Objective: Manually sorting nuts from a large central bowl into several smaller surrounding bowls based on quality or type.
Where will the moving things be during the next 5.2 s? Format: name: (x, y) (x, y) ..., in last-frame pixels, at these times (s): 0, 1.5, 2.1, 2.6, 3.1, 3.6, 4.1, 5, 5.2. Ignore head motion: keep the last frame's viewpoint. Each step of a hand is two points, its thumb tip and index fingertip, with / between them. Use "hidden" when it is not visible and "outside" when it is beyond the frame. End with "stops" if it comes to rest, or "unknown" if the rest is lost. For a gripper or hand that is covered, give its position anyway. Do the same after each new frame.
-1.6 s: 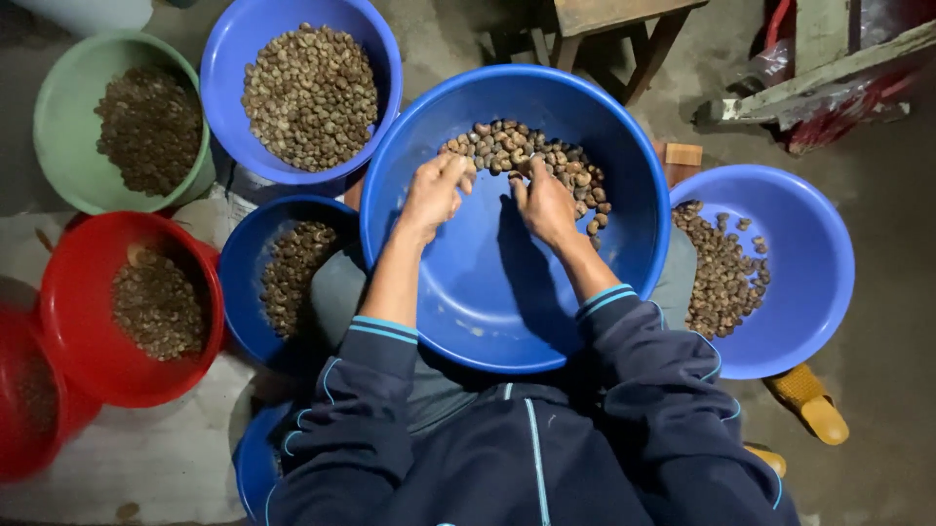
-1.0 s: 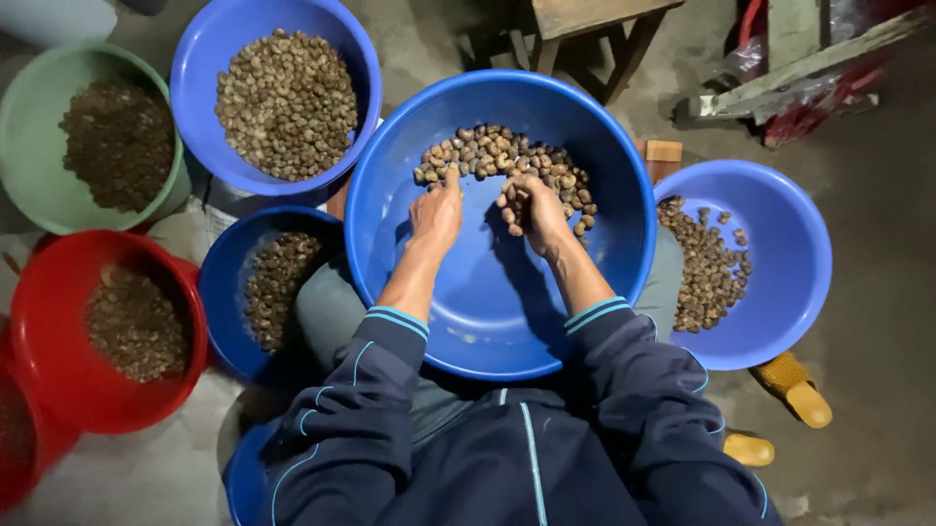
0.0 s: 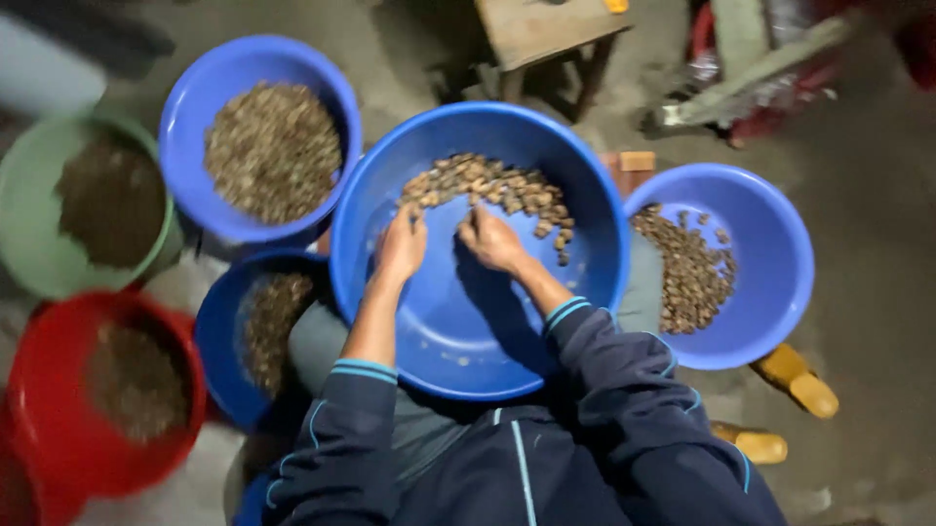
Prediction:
handful of brown nuts: (471, 231) (491, 252) (679, 258) hidden hidden hidden hidden hidden hidden
left hand: (418, 223)/(416, 212) (508, 250)/(506, 240) (453, 276)/(452, 269) (519, 317)/(515, 295) (480, 275)/(484, 264) (395, 231)/(396, 214) (414, 217)/(403, 209) (395, 192)/(410, 194) (393, 187)/(405, 199)
right hand: (463, 228)/(472, 225) (492, 216)/(487, 238) (706, 226)/(678, 234) (719, 300)/(709, 294) (587, 218)/(585, 207) (512, 241)/(514, 200) (552, 232)/(553, 227) (545, 236)/(543, 227) (523, 250)/(529, 236)

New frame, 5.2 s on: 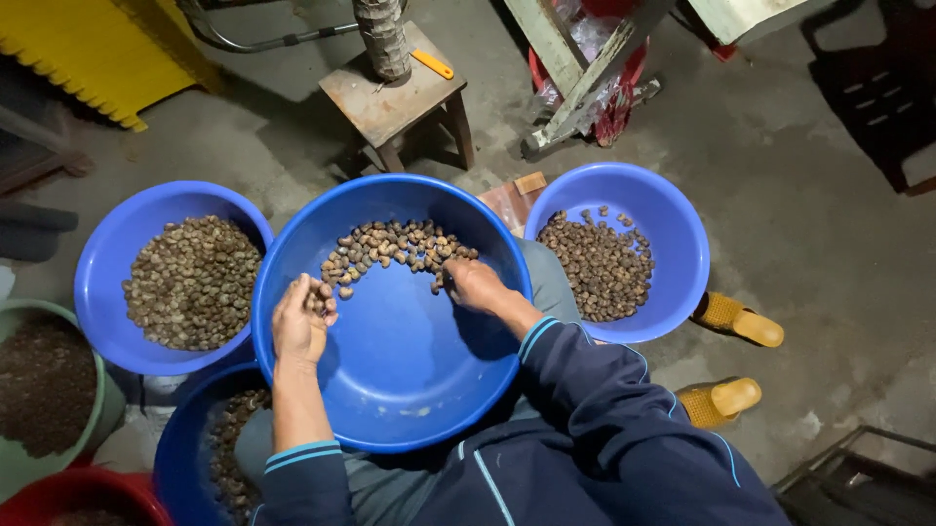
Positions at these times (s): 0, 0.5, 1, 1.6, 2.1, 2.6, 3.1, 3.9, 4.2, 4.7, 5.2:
handful of brown nuts: (317, 300) (349, 310) (394, 306) (390, 294) (386, 284) hidden hidden (386, 296) (396, 289) (397, 282) (398, 275)
left hand: (299, 275)/(314, 282) (351, 287)/(356, 282) (394, 295)/(401, 291) (421, 301)/(409, 301) (379, 260)/(385, 264) (413, 272)/(407, 265) (411, 284)/(400, 272) (385, 271)/(385, 279) (402, 274)/(402, 274) (420, 280)/(414, 268) (418, 276)/(409, 281)
right hand: (450, 290)/(450, 275) (436, 280)/(448, 259) (439, 241)/(439, 253) (427, 284)/(442, 276) (422, 263)/(426, 271) (421, 236)/(428, 256) (430, 265)/(427, 257) (413, 242)/(428, 264) (431, 280)/(434, 263) (424, 257)/(428, 255) (443, 203)/(441, 229)

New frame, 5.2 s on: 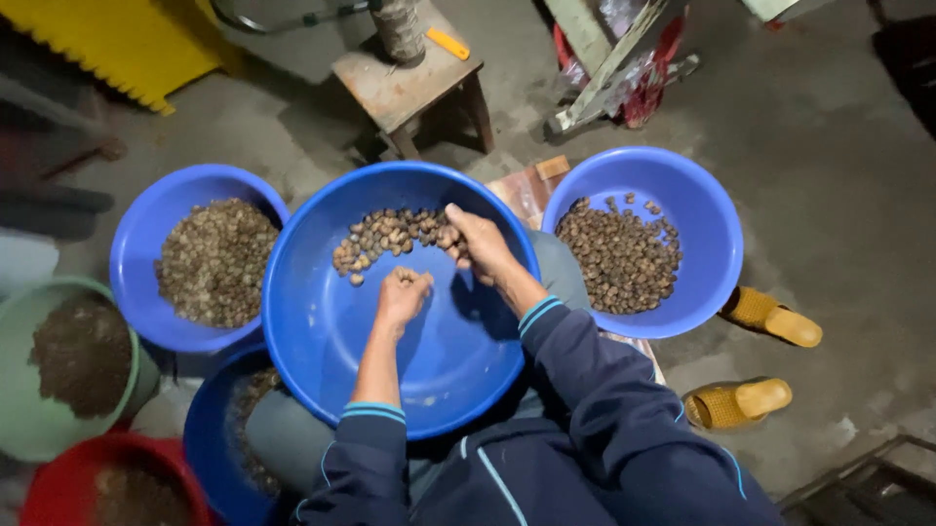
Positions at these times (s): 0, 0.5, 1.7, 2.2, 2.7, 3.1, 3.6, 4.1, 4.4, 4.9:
handful of brown nuts: (408, 278) hidden (387, 284) (401, 293) (446, 293) (574, 243) (613, 298) hidden hidden hidden
left hand: (427, 278)/(419, 283) (420, 288)/(410, 280) (400, 288)/(393, 287) (414, 278)/(409, 275) (456, 291)/(456, 281) (407, 313)/(408, 304) (398, 352)/(397, 343) (465, 343)/(468, 334) (617, 412)/(594, 386) (655, 512)/(643, 493)
right hand: (451, 207)/(449, 233) (445, 266)/(453, 254) (436, 280)/(435, 267) (420, 267)/(409, 290) (446, 252)/(436, 269) (587, 209)/(569, 219) (632, 278)/(627, 284) (574, 206)/(586, 197) (527, 178)/(544, 166) (578, 178)/(586, 170)

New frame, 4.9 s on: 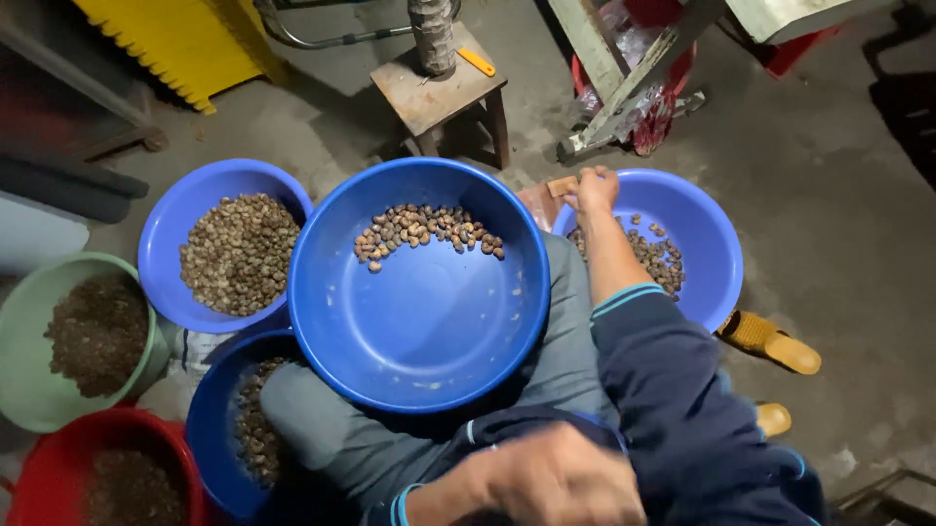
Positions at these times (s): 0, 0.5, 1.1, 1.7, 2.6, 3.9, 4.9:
left hand: (632, 422)/(623, 412) (618, 525)/(615, 516) (456, 281)/(452, 276) (458, 267)/(454, 246) (455, 259)/(445, 251) (442, 240)/(436, 231) (443, 247)/(427, 241)
right hand: (587, 171)/(595, 166) (578, 149)/(576, 144) (483, 242)/(483, 235) (471, 255)/(467, 248) (464, 204)/(457, 218) (469, 253)/(467, 245) (476, 281)/(486, 268)

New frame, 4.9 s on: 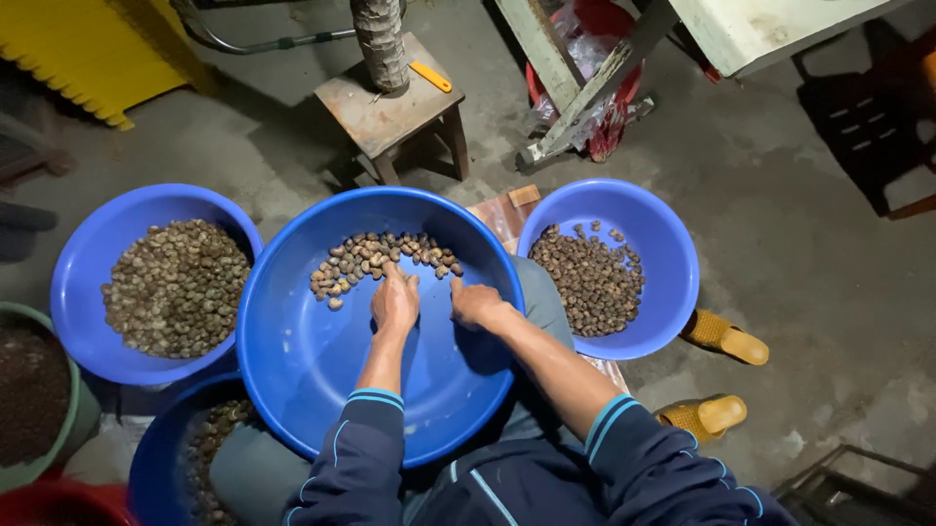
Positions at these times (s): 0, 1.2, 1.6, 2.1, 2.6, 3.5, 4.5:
handful of brown nuts: hidden hidden (415, 303) hidden hidden (406, 311) (581, 277)
left hand: (416, 280)/(399, 275) (334, 308)/(316, 306) (351, 318)/(339, 321) (330, 280)/(336, 281) (354, 288)/(344, 286) (365, 295)/(358, 293) (357, 354)/(352, 348)
right hand: (452, 311)/(462, 296) (461, 320)/(467, 310) (400, 278)/(402, 299) (395, 280)/(405, 260) (397, 288)/(406, 276) (397, 295)/(396, 304) (590, 248)/(582, 256)

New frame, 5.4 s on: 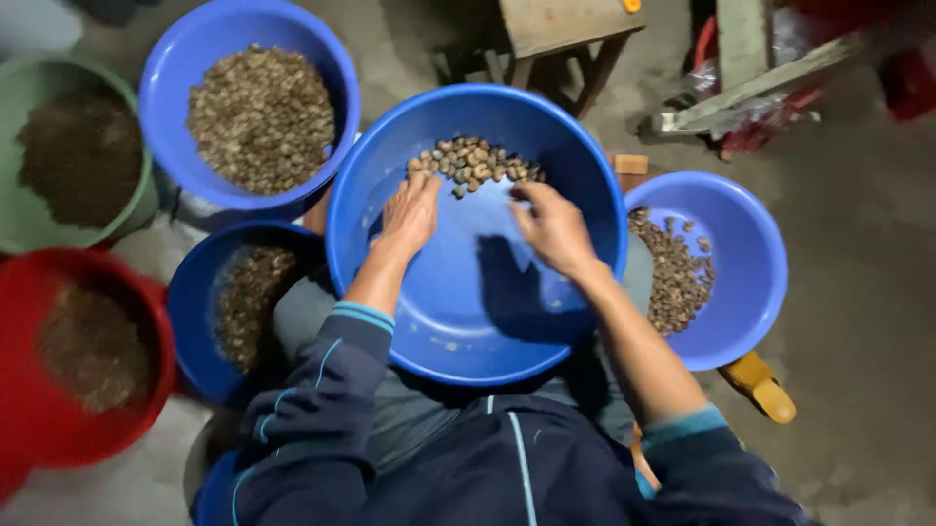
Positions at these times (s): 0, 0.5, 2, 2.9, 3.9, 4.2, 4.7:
handful of brown nuts: hidden hidden (509, 177) (492, 184) (515, 194) (526, 187) hidden
left hand: (430, 205)/(435, 187) (456, 203)/(450, 189) (456, 204)/(448, 192) (452, 177)/(459, 174) (462, 193)/(461, 194) (450, 177)/(461, 179) (476, 181)/(465, 165)
right hand: (512, 209)/(512, 192) (482, 187)/(481, 179) (498, 174)/(503, 182) (487, 180)/(495, 173) (522, 155)/(505, 165) (536, 153)/(527, 174) (530, 177)/(529, 166)

